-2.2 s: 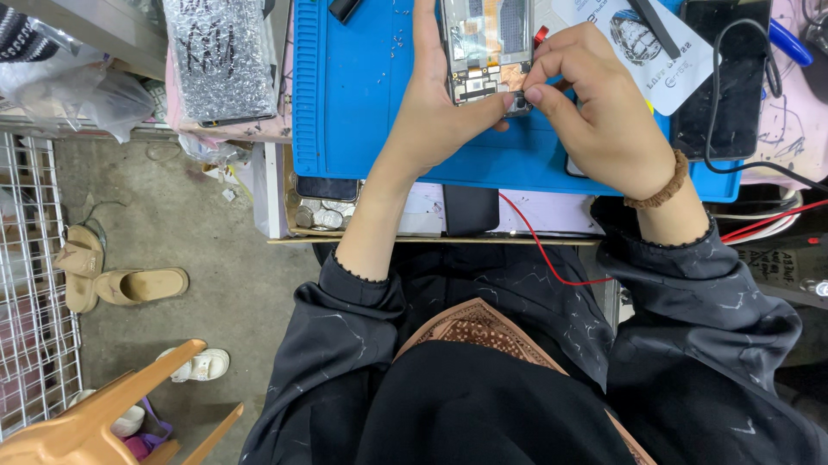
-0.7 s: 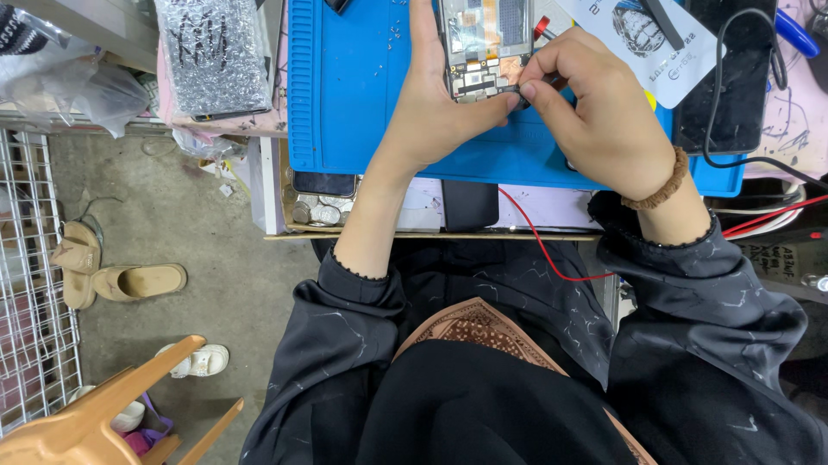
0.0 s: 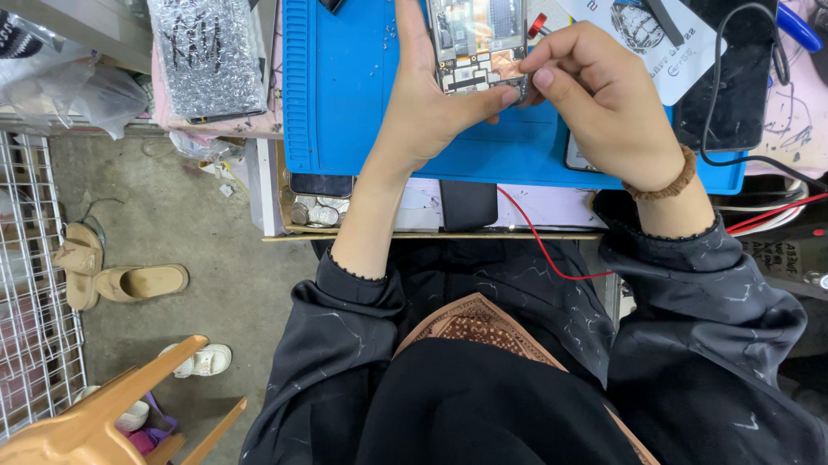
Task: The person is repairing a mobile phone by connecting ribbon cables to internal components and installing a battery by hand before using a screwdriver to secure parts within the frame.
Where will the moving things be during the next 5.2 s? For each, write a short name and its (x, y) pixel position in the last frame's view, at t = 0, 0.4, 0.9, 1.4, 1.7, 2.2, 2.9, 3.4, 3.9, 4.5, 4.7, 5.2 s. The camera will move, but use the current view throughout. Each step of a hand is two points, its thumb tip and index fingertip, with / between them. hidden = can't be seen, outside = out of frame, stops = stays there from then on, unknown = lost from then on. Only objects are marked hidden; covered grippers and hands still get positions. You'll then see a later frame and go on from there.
opened smartphone frame with orange ribbon cable: (479, 26) (479, 25) (480, 27) (486, 27) (475, 25) (474, 22) (475, 25) (466, 23) (444, 13) (464, 33) (469, 32) (473, 27)
left hand: (512, 91)/outside (510, 90)/outside (506, 78)/outside (506, 87)/outside (504, 73)/outside (503, 79)/outside (505, 80)/outside (500, 74)/outside (488, 56)/outside (445, 76)/outside (448, 75)/outside (457, 66)/outside
right hand: (539, 77)/(528, 67) (527, 103)/(525, 87) (528, 93)/(532, 90) (523, 89)/(549, 82) (517, 90)/(554, 62) (518, 90)/(554, 65) (522, 77)/(557, 46) (513, 73)/(559, 58) (500, 86)/(511, 57) (536, 100)/(539, 80) (547, 111)/(543, 81) (547, 83)/(547, 81)

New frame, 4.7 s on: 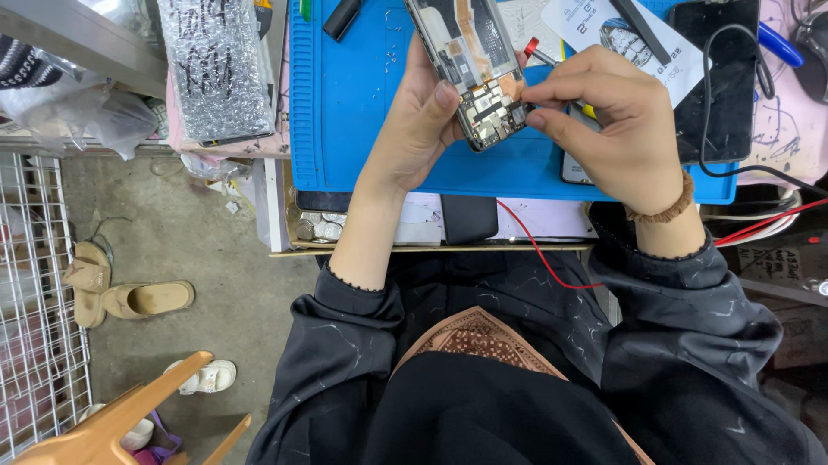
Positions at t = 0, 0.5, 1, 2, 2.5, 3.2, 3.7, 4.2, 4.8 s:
opened smartphone frame with orange ribbon cable: (466, 54) (469, 49) (469, 49) (466, 49) (468, 52) (462, 50) (490, 55) (484, 53) (480, 51)
left hand: (446, 95)/(445, 8) (455, 86)/(449, 6) (468, 92)/(445, 6) (472, 90)/(438, 5) (468, 96)/(440, 7) (485, 120)/(452, 21) (482, 115)/(490, 54) (480, 91)/(489, 45) (480, 91)/(487, 45)
right hand: (541, 127)/(536, 100) (540, 101)/(540, 99) (543, 101)/(540, 92) (541, 94)/(540, 90) (536, 105)/(533, 96) (564, 82)/(556, 70) (542, 115)/(559, 74) (559, 118)/(549, 60) (554, 109)/(547, 59)

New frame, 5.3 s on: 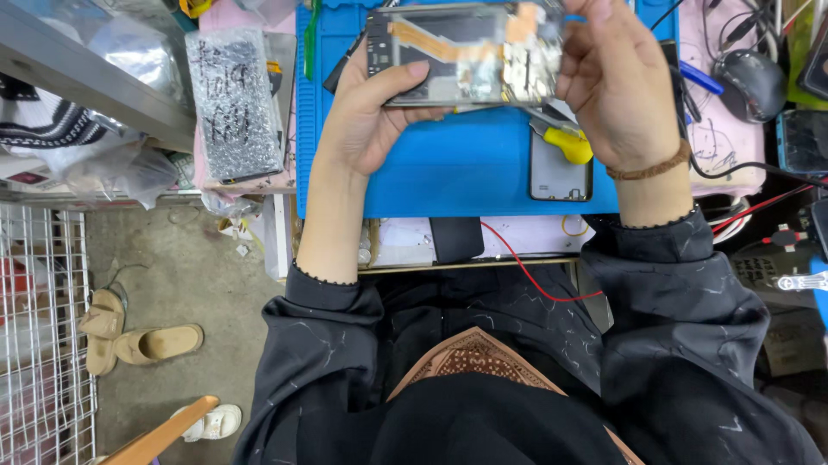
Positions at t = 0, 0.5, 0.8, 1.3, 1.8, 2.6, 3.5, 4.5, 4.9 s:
opened smartphone frame with orange ribbon cable: (463, 56) (431, 75) (430, 86) (437, 72) (462, 76) (463, 76) (461, 82) stops
left hand: (419, 64)/(420, 17) (397, 65)/(407, 51) (395, 70)/(409, 45) (443, 122)/(427, 50) (467, 138)/(439, 56) (464, 136)/(439, 56) (464, 144)/(435, 61) (482, 144)/(429, 56) (482, 145)/(433, 59)
right hand: (604, 32)/(575, 25) (479, 36)/(479, 24) (468, 23)/(481, 28) (540, 83)/(525, 75) (518, 134)/(516, 122) (511, 139)/(509, 126) (510, 139)/(519, 81) (496, 147)/(505, 85) (508, 142)/(511, 84)

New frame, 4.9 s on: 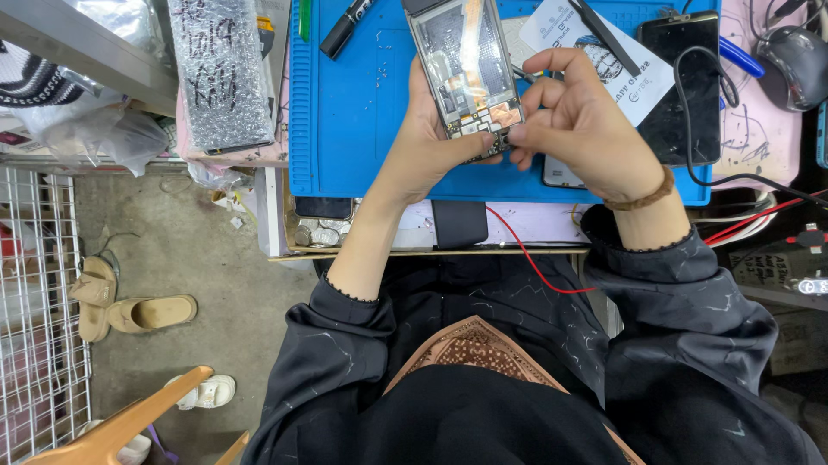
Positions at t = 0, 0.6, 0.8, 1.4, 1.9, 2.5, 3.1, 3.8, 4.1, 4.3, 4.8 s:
opened smartphone frame with orange ribbon cable: (464, 67) (467, 67) (466, 68) (466, 71) (460, 68) (466, 64) (471, 90) (503, 92) (461, 35) (443, 23) (481, 81)
screwdriver with red cap: (520, 71) (520, 71) (520, 71) (520, 71) (520, 71) (520, 71) (520, 71) (520, 71) (520, 71) (520, 71) (550, 72)
left hand: (490, 137)/(441, 37) (491, 134)/(447, 34) (493, 131)/(446, 32) (476, 124)/(436, 42) (473, 113)/(436, 41) (484, 117)/(437, 38) (422, 72)/(453, 51) (452, 92)/(455, 73) (433, 96)/(443, 31) (450, 91)/(440, 19) (464, 93)/(475, 64)
right hand: (519, 135)/(526, 70) (502, 131)/(515, 78) (496, 131)/(512, 76) (498, 137)/(491, 85) (508, 128)/(490, 77) (532, 106)/(519, 86) (543, 115)/(540, 108) (617, 53)/(598, 40) (649, 63)/(630, 102) (562, 110)/(566, 90) (560, 83)/(564, 79)

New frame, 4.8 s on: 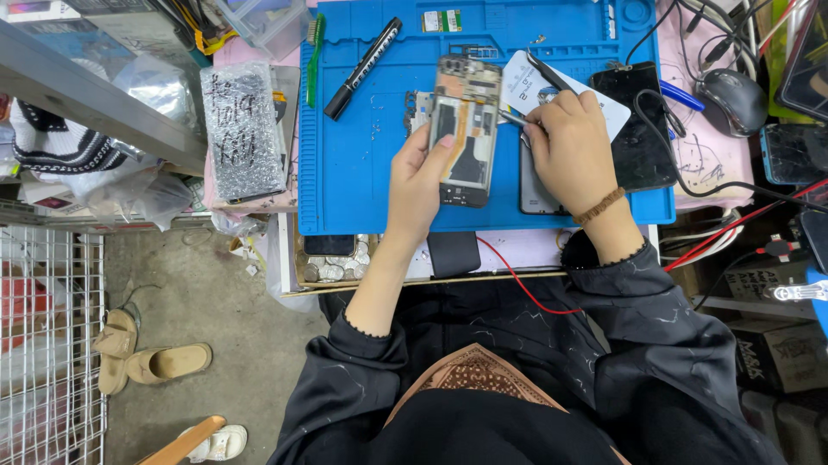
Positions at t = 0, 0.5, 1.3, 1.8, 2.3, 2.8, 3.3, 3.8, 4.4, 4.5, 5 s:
opened smartphone frame with orange ribbon cable: (463, 130) (468, 158) (467, 182) (469, 179) (462, 165) stops
screwdriver with red cap: (520, 120) (590, 91) (577, 147) (577, 142) (557, 160) (521, 180) (544, 201) (581, 174) (604, 161) stops
left hand: (449, 140)/(457, 117) (477, 184)/(459, 145) (498, 222)/(459, 185) (477, 246)/(452, 201) (466, 230)/(446, 195) (452, 232)/(437, 193) (480, 210)/(478, 200) (447, 175)/(442, 176) (444, 181)/(435, 156) (436, 166)/(434, 151) (428, 122)/(398, 82)
right hand: (530, 128)/(533, 125) (572, 114)/(582, 106) (560, 144)/(572, 134) (564, 149)/(566, 143) (548, 166)/(541, 150) (520, 191)/(520, 174) (566, 199)/(562, 198) (614, 177)/(601, 176) (632, 166)/(622, 162) stops

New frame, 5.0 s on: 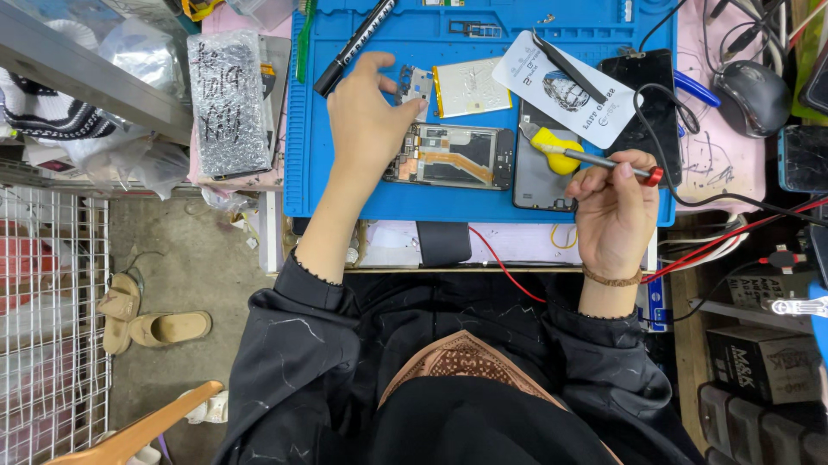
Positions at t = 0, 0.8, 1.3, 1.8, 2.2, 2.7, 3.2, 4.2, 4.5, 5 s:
small gray motherboard cover plate: (415, 93) (416, 95) (403, 105) (411, 127) (419, 134) (432, 149) (397, 123) (410, 153) stops
left hand: (420, 107)/(389, 62) (402, 96)/(395, 85) (385, 100)/(377, 85) (392, 124)/(388, 115) (393, 147)/(397, 140) (404, 156)/(407, 152) (382, 126)/(362, 79) (403, 157)/(394, 123) (409, 154)/(400, 132) (429, 172)/(400, 130)

